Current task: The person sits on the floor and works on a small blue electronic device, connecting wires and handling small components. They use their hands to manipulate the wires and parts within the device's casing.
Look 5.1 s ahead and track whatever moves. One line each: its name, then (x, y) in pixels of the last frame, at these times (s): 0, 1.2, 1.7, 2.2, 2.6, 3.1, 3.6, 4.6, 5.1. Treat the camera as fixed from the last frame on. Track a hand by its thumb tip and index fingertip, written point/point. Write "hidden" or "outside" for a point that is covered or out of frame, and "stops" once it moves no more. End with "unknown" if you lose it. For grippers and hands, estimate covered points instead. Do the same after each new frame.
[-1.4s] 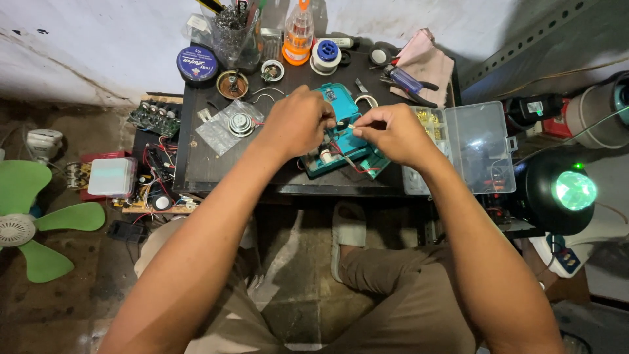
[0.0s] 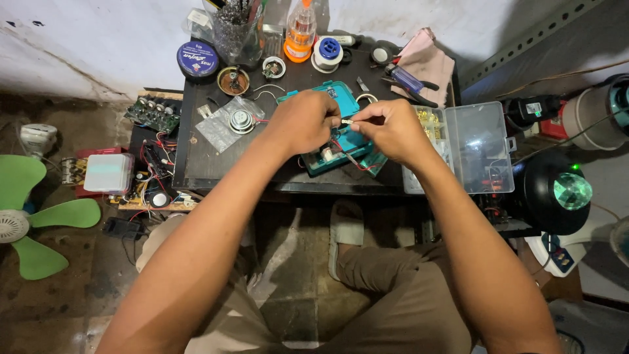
left hand: (340, 118)/(334, 125) (338, 121)/(333, 126) (337, 123)/(331, 129) (335, 120)/(327, 129) (335, 122)/(331, 130) (336, 120)/(334, 128) (334, 123)/(334, 126) (308, 140)/(293, 139) (296, 165)/(292, 136)
right hand: (352, 127)/(350, 119) (354, 127)/(350, 119) (352, 126)/(348, 119) (356, 123)/(353, 121) (354, 121)/(353, 121) (353, 122)/(353, 123) (350, 128)/(350, 124) (361, 123)/(360, 118) (363, 117)/(363, 112)

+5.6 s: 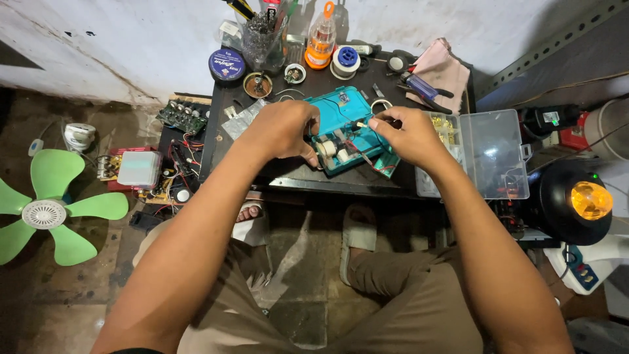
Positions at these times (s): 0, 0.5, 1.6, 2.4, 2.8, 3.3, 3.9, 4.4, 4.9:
red wire with brass connector: (367, 159) (367, 159) (364, 158) (367, 151) (365, 150) (362, 142) (365, 146) stops
left hand: (314, 163)/(312, 134) (315, 162)/(312, 134) (358, 160)/(355, 149) (352, 130)/(360, 150) (359, 154)/(361, 151) (353, 142)/(352, 144) (346, 128)/(349, 125) (355, 147)/(354, 148) (356, 145)/(358, 146)
right hand: (373, 122)/(375, 118) (372, 121)/(374, 119) (371, 169)/(371, 162) (373, 153)/(370, 151) (373, 152)/(367, 150) (370, 143)/(368, 140) (372, 146)/(371, 144) stops

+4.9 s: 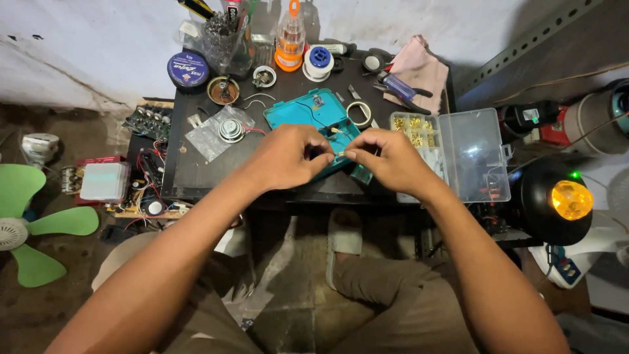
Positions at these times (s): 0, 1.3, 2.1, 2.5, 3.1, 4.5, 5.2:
red wire with brass connector: (340, 154) (338, 147) (341, 140) (342, 140) (342, 140) stops
left hand: (328, 154)/(331, 155) (326, 145)/(323, 142) (328, 139)/(328, 143) stops
right hand: (349, 155)/(346, 152) (347, 149)/(345, 143) (353, 141)/(350, 139) (356, 142)/(351, 141) (354, 141)/(352, 139) (353, 138)/(349, 135) (343, 135)/(340, 131)

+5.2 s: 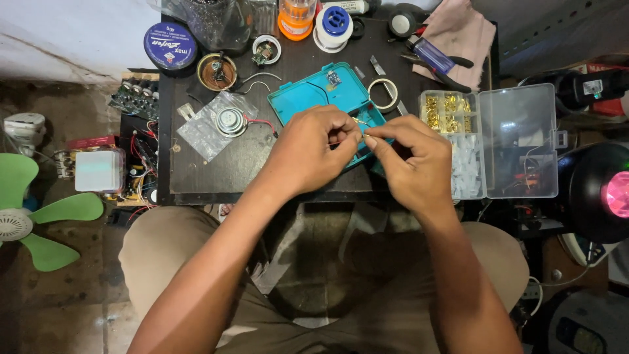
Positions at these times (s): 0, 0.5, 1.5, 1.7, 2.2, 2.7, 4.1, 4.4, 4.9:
right hand: (368, 134)/(365, 130) (376, 139)/(373, 131) (384, 139)/(380, 133) (383, 139)/(379, 134) (382, 138)/(378, 135) (380, 140)/(376, 138) (377, 141)/(378, 137) (373, 142)/(373, 138) (376, 138)/(374, 137)

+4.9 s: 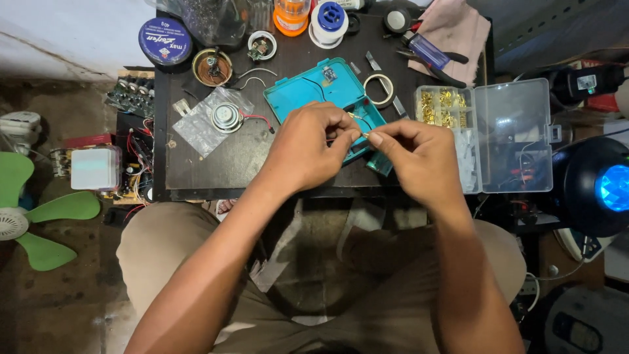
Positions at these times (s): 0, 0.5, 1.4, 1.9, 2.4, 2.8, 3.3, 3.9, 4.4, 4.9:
red wire with brass connector: (365, 135) (363, 134) (365, 150) stops
left hand: (351, 133)/(352, 138) (351, 133)/(352, 137) (333, 110)/(337, 97) (337, 117)/(332, 115) (343, 117)/(337, 124) (342, 119)/(340, 123) (340, 113)/(346, 113) stops
right hand: (372, 132)/(369, 132) (369, 132)/(365, 133) (380, 125)/(375, 126) (362, 122)/(358, 114) (362, 120)/(358, 117) (359, 122)/(357, 117) (361, 119)/(358, 116) (365, 115)/(361, 115) (372, 125)/(371, 116) (366, 115)/(365, 110)

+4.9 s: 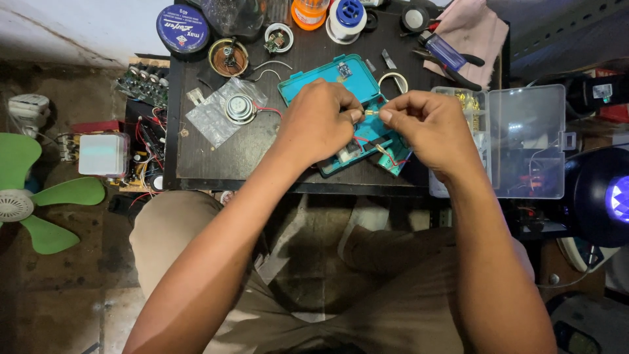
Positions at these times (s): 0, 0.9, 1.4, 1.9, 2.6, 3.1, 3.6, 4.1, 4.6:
left hand: (357, 107)/(359, 113) (356, 108)/(359, 115) (352, 101)/(358, 98) (349, 103)/(355, 101) (296, 114)/(292, 111) (289, 79)/(268, 58) (356, 142)/(361, 133) (365, 144)/(359, 147) (363, 150)/(359, 150)
right hand: (381, 113)/(380, 108) (379, 112)/(378, 110) (378, 116)/(377, 111) (382, 115)/(376, 110) (417, 132)/(415, 129) (422, 135)/(420, 131) (386, 156)/(386, 142) (382, 153)/(378, 147) (383, 153)/(375, 148)

